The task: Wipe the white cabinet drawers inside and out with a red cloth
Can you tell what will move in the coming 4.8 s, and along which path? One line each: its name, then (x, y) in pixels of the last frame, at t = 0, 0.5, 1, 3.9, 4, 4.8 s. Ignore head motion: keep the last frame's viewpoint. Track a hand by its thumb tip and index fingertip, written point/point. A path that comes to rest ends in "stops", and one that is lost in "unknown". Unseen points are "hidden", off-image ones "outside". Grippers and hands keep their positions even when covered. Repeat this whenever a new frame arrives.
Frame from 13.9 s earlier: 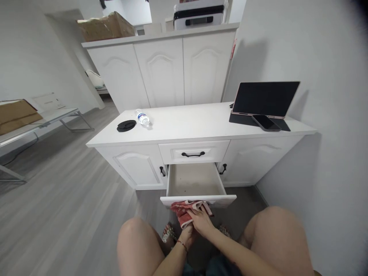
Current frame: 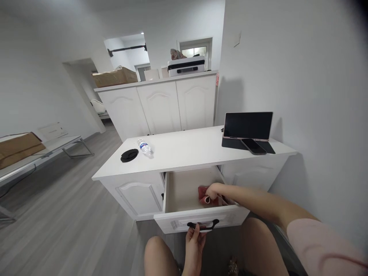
red and cream cloth: (207, 196) (192, 201) (176, 207) (201, 220) (205, 219) (232, 219)

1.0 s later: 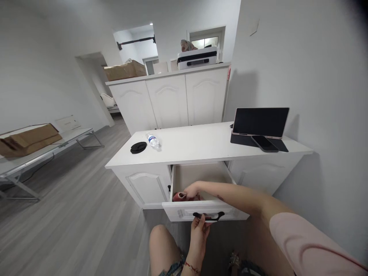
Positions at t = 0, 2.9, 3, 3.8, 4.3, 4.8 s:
red and cream cloth: (182, 197) (207, 210) (211, 210) (237, 213) (236, 218) (233, 221)
right hand: (188, 205)/(187, 204) (213, 221)/(204, 222) (216, 220)/(209, 223) (242, 223)/(227, 218) (231, 224)/(232, 212) (225, 219)/(229, 214)

